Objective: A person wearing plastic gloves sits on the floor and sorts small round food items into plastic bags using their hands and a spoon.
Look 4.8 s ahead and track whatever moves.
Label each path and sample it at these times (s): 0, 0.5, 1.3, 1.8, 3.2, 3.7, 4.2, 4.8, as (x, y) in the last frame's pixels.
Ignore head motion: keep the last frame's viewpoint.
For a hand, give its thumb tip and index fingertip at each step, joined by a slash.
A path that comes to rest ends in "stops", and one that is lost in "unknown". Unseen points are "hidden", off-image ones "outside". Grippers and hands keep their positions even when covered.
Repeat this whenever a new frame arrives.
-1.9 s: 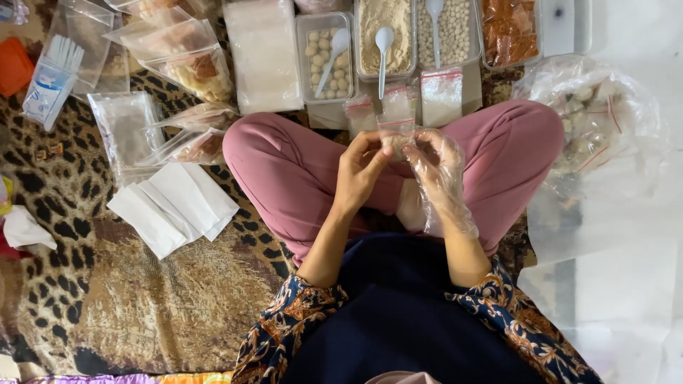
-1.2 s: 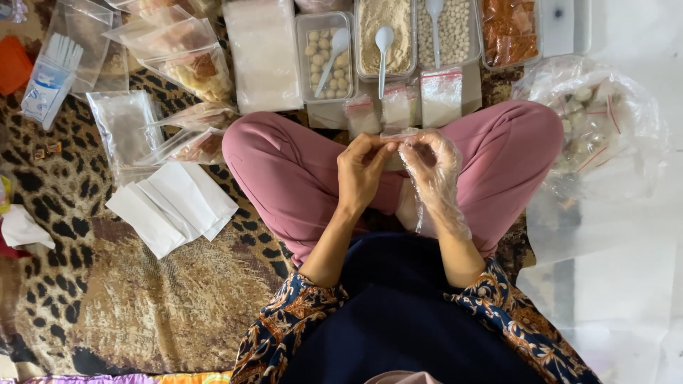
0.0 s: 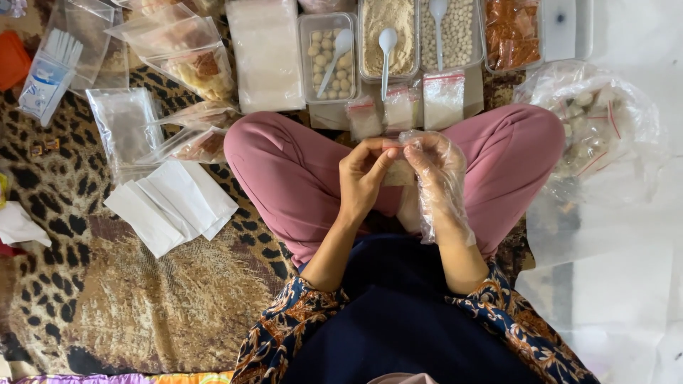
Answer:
small zip bag of beige powder: (398, 167) (398, 164) (394, 160) (395, 137) (306, 55) (305, 53) (308, 56) (346, 60)
clear rectangular plastic lid: hidden hidden hidden hidden outside outside (390, 27) (388, 33)
left hand: (399, 148)/(398, 141) (393, 148)/(393, 145) (388, 148)/(392, 149) (392, 156)/(389, 150) (317, 61)/(305, 48) (308, 55)/(300, 44) (312, 57)/(305, 48) (347, 76)/(341, 46)
right hand: (401, 143)/(404, 139) (395, 146)/(399, 146) (392, 152)/(403, 156) (381, 162)/(393, 150) outside (419, 4)/(421, 18) (414, 57)/(419, 66) (351, 68)/(363, 53)

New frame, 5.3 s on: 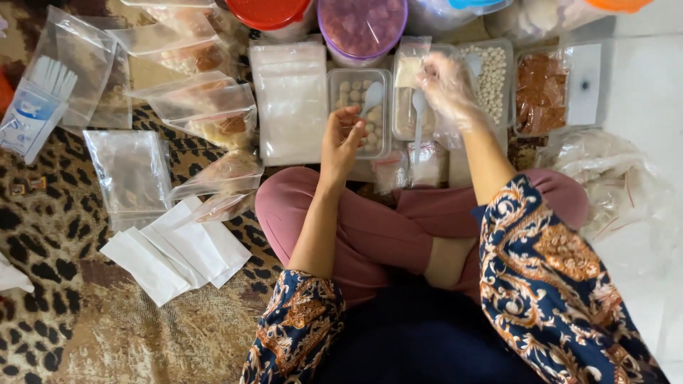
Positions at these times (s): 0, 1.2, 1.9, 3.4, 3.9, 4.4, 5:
left hand: (359, 122)/(357, 111) (359, 121)/(362, 113) (355, 126)/(357, 117) (354, 130)/(357, 122) (356, 131)/(359, 123) (356, 132)/(359, 124) (385, 155)/(389, 147)
right hand: (419, 77)/(419, 69) (426, 78)/(424, 71) (428, 183)/(427, 176) (422, 168)/(422, 164) (420, 175)/(425, 168) (428, 166)/(426, 164) (435, 164)/(432, 163)

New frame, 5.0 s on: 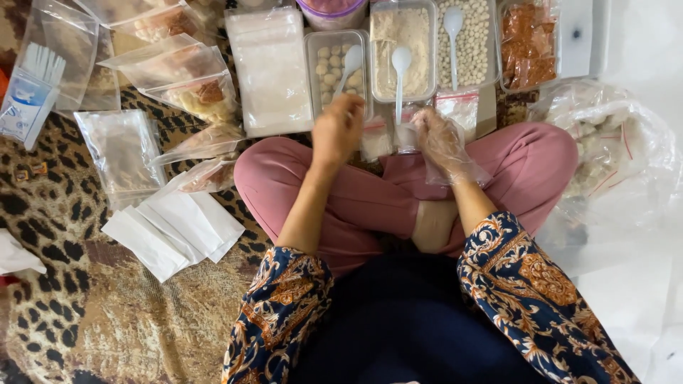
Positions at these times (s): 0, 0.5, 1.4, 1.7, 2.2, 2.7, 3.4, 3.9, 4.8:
small clear zip bag for round snacks: hidden (412, 125) (453, 154) (434, 161) (432, 184) (428, 188) stops
left hand: (361, 112)/(365, 104) (403, 159)/(407, 154) (426, 151)/(429, 143) (425, 165)/(421, 160) (421, 187)/(426, 177) (413, 192)/(421, 183) (425, 195)/(425, 192) (427, 203)/(425, 204) (419, 211)/(421, 207)
right hand: (419, 124)/(415, 123) (419, 122)/(416, 120) (484, 130)/(473, 139) (450, 165)/(500, 125) (433, 193)/(435, 185) (436, 201)/(437, 194) (431, 196)/(428, 192) (433, 193)/(435, 193) (444, 191)/(439, 186)

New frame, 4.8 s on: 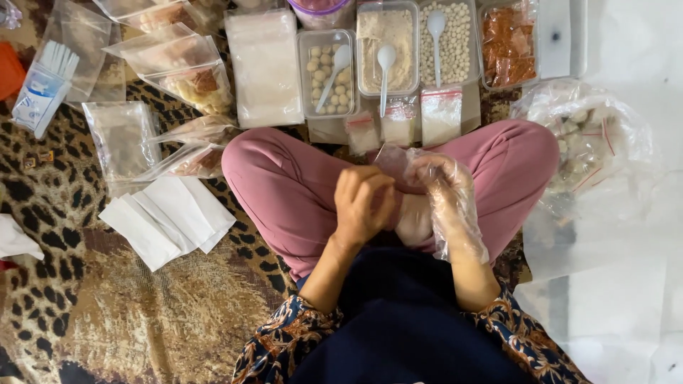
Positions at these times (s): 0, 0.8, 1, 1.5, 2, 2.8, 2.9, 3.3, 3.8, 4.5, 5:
small clear zip bag for round snacks: (396, 166) (402, 157) (397, 141) (385, 114) (380, 113) (349, 96) (346, 94) (337, 93) stops
clear rectangular plastic lid: (447, 42) (447, 42) (447, 42) (447, 42) (447, 42) (447, 42) (447, 42) (449, 41) (472, 38) outside outside
white plastic spoon: (435, 42) (435, 42) (435, 42) (435, 42) (435, 42) (435, 42) (435, 42) (435, 42) (435, 42) (435, 42) (452, 32)
left hand: (391, 184)/(391, 179) (409, 168)/(404, 139) (405, 149)/(404, 121) (395, 131)/(394, 95) (393, 121)/(387, 91) (322, 72)/(341, 64) (322, 71)/(339, 64) (316, 70)/(334, 64) (319, 69)/(336, 64) (322, 66)/(336, 63) (320, 71)/(335, 69)
right hand: (415, 167)/(411, 163) (402, 149)/(404, 140) (400, 131)/(401, 126) (389, 110)/(391, 105) (393, 106)/(397, 105) (448, 65)/(445, 55) (456, 76)/(453, 67) (465, 84)/(460, 76) (476, 96)/(479, 90) outside (451, 69)/(442, 58)

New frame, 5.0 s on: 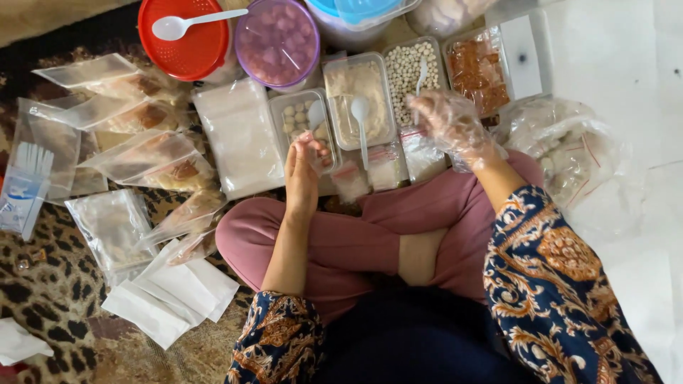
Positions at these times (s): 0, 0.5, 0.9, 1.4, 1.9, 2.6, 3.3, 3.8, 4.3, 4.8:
small clear zip bag for round snacks: (318, 157) (327, 154) (324, 153) (323, 153) (323, 153) (366, 138) (415, 121) (400, 120) (386, 117) (392, 121)
white plastic spoon: (422, 78) (448, 70) (434, 91) (422, 94) (461, 98) (469, 93) (467, 113) (499, 104) (455, 102) (454, 100)
left hand: (297, 144)/(312, 137) (308, 141)/(320, 133) (306, 141)/(319, 132) (306, 141)/(319, 134) (310, 141)/(318, 135) (406, 137)/(389, 111) (440, 128)/(421, 100) (422, 117)/(406, 96) (388, 111)/(385, 96) (410, 127)/(398, 101)
right hand: (427, 113)/(416, 105) (465, 79)/(454, 67) (441, 107)/(436, 100) (432, 116)/(429, 110) (481, 92)/(469, 95) (519, 87)/(493, 88) (504, 108)/(489, 103) (525, 114)/(514, 99) (477, 93)/(466, 92) (491, 91)/(473, 93)

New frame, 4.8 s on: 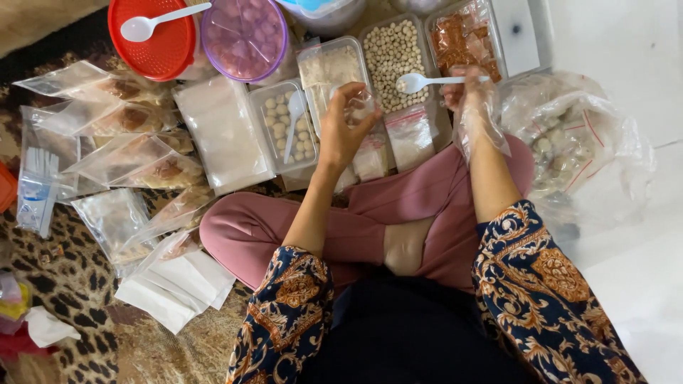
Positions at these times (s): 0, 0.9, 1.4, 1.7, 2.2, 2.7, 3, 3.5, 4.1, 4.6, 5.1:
small clear zip bag for round snacks: (360, 109) (373, 112) (389, 125) (370, 180) (374, 246) (363, 262) (373, 241) (360, 197) (338, 169) (339, 167) (356, 145)
white plastic spoon: (431, 81) (411, 112) hidden hidden hidden hidden hidden hidden (445, 86) (417, 74) (428, 83)
left hand: (379, 114)/(364, 87) (401, 115)/(378, 83) (401, 130)/(385, 100) (358, 186)/(338, 152) (369, 249)/(369, 237) (367, 261)/(355, 224) (394, 253)/(371, 219) (384, 203)/(363, 170) (357, 176)/(336, 151) (359, 172)/(337, 148) (370, 147)/(351, 123)
right hand: (469, 69)/(454, 71) (429, 121)/(420, 113) (391, 132)/(395, 117) (389, 178)/(390, 180) (379, 260)/(382, 265) (370, 281)/(378, 279) (366, 249)/(376, 246) (362, 201)/(366, 192) (472, 70)/(451, 72) (450, 58)/(441, 65) (491, 67)/(464, 76)

